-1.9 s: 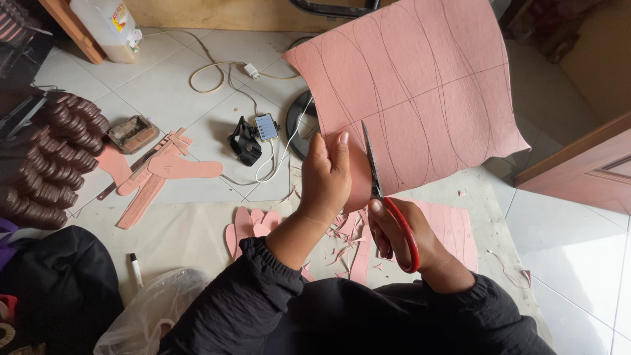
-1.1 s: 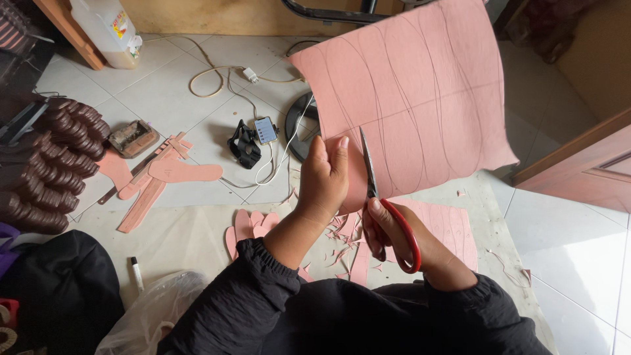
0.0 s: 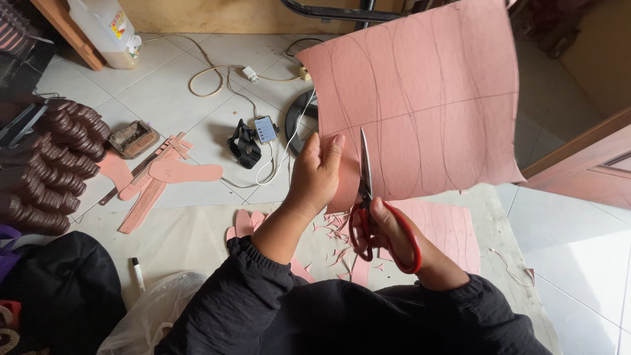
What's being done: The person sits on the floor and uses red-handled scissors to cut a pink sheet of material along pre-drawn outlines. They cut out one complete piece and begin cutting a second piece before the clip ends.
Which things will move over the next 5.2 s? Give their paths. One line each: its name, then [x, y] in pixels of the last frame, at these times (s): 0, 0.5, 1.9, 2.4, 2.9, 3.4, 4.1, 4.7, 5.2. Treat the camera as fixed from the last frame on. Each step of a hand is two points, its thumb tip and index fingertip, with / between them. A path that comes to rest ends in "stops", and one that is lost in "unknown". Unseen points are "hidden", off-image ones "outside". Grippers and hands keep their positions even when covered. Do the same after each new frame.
large pink sheet with drawn outlines: [414, 108] [400, 123] [399, 123] [401, 124] [408, 126] [409, 123] [413, 124] [401, 145] [402, 146]
left hand: [341, 138]/[337, 148] [338, 140]/[331, 148] [337, 139]/[333, 146] [344, 146]/[335, 160] [349, 148]/[336, 162] [349, 147]/[339, 162] [349, 149]/[338, 162] [339, 139]/[336, 144] [339, 143]/[335, 151]
right hand: [380, 194]/[359, 232] [375, 197]/[356, 237] [381, 190]/[360, 226] [378, 193]/[359, 223] [377, 192]/[366, 227] [374, 191]/[368, 226] [372, 194]/[377, 229] [360, 217]/[358, 234] [363, 214]/[362, 237]

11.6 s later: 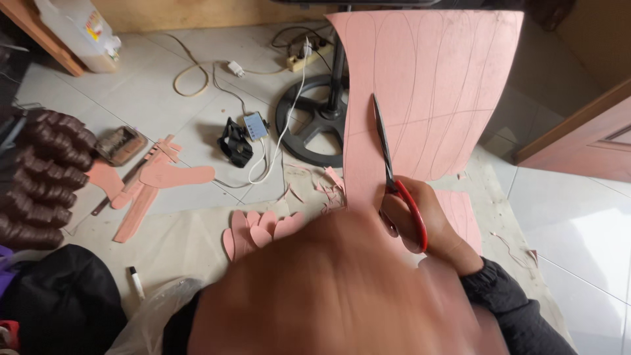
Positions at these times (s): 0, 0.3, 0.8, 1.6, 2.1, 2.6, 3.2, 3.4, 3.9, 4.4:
red-handled scissors: [391, 185] [376, 186] [372, 187] [373, 191] [374, 191] [374, 189] [376, 191] [366, 200] [372, 194] [369, 193]
large pink sheet with drawn outlines: [424, 108] [410, 106] [414, 125] [411, 129] [410, 126] [408, 126] [404, 128] [394, 136] [402, 141] [402, 141]
pink insole-shaped piece: hidden hidden hidden [350, 172] [351, 168] [351, 164] [348, 168] [338, 178] [352, 188] [349, 187]
left hand: [409, 297]/[375, 200] [343, 111]/[336, 115] [341, 120]/[346, 131] [337, 131]/[342, 152] [337, 129]/[342, 149] [335, 129]/[342, 149] [322, 122]/[331, 141] [313, 116]/[320, 126] [333, 124]/[338, 132] [327, 124]/[333, 131]
right hand: [386, 199]/[384, 206] [370, 199]/[368, 206] [370, 203]/[360, 211] [361, 204]/[353, 205] [361, 201]/[358, 211] [362, 199]/[363, 216] [368, 206]/[367, 220] [359, 213]/[358, 223] [359, 214]/[353, 213] [357, 210]/[355, 219]

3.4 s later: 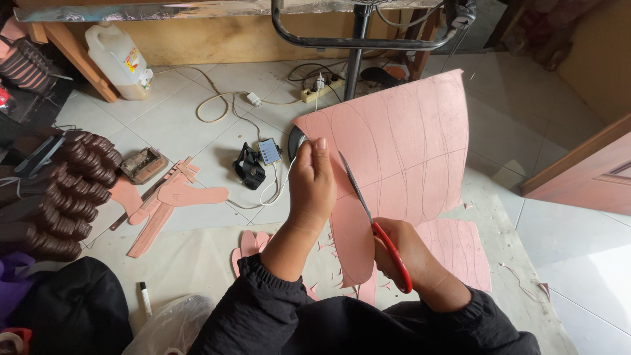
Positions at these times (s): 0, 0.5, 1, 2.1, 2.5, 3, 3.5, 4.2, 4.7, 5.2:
red-handled scissors: [373, 223] [378, 217] [375, 216] [384, 214] [381, 213] [381, 214] [379, 215] [386, 209] stops
large pink sheet with drawn outlines: [399, 163] [407, 167] [407, 168] [420, 175] [418, 173] [415, 177] [410, 178] [425, 178] [423, 179] [420, 176]
pink insole-shaped piece: [346, 200] [358, 210] [356, 209] [369, 222] [367, 221] [366, 220] [365, 220] [376, 227] stops
left hand: [324, 142]/[330, 151] [342, 150]/[346, 158] [337, 150]/[342, 156] [355, 160]/[358, 172] [352, 160]/[354, 174] [348, 159]/[353, 175] [346, 161]/[354, 169] [360, 166]/[365, 183] [357, 166]/[364, 179] [353, 164]/[362, 175]
right hand: [365, 236]/[364, 245] [365, 236]/[359, 236] [364, 233]/[361, 241] [368, 244]/[365, 235] [368, 240]/[367, 236] [370, 239]/[369, 240] [364, 234]/[363, 241] [368, 234]/[373, 233] stops

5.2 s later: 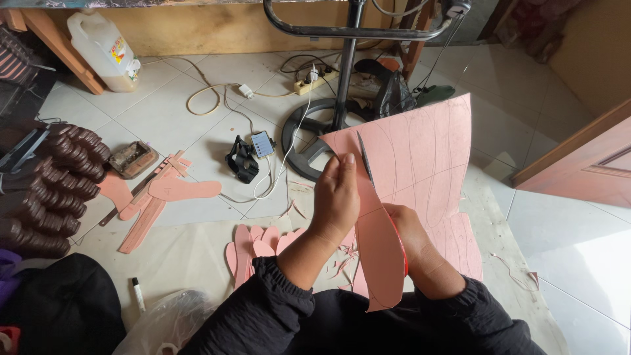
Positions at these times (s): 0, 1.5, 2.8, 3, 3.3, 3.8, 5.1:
large pink sheet with drawn outlines: [415, 168] [419, 169] [435, 169] stops
pink insole-shaped piece: [372, 217] [381, 233] [391, 242] [390, 243] [388, 242] [382, 242] [376, 254]
left hand: [348, 157]/[357, 167] [345, 153]/[349, 156] [358, 163]/[362, 166] [358, 164]/[360, 167] [356, 162]/[359, 166] [354, 160]/[360, 163] [362, 162]/[367, 166]
right hand: [365, 218]/[363, 225] [365, 225]/[364, 226] [371, 226]/[372, 222] [371, 225]/[374, 224] [373, 225]/[375, 223] [372, 225]/[375, 222] [381, 210]/[381, 221]

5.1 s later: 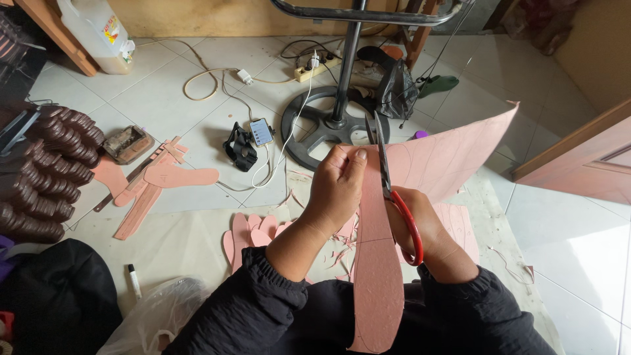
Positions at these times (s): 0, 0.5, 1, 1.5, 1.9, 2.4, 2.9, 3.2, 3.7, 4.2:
red-handled scissors: [387, 192] [388, 191] [387, 192] [387, 189] [387, 190] [389, 194] [390, 196] [391, 195] [400, 188] [417, 167]
large pink sheet with drawn outlines: [441, 161] [449, 161] [444, 172] [446, 166] [447, 166] [449, 169] [448, 179] [429, 170] [318, 242] [318, 242]
pink insole-shaped piece: [376, 246] [371, 243] [366, 250] [364, 249] [358, 250] [342, 251] [337, 252] [329, 249] [334, 247] [348, 249]
left hand: [364, 152]/[369, 157] [365, 153]/[369, 157] [370, 158]/[376, 156] [368, 158]/[375, 157] [368, 159]/[376, 158] [370, 166]/[378, 167] [369, 170]/[377, 173] [368, 172]/[374, 174] [373, 173]/[377, 175] [374, 185]/[372, 176]
right hand: [381, 202]/[381, 213] [384, 206]/[379, 213] [389, 208]/[382, 213] [386, 206]/[381, 213] [386, 208]/[385, 216] [387, 211]/[384, 214] [386, 214]/[388, 217] [389, 217]/[391, 221] [395, 199]/[397, 217] [402, 182]/[398, 179]

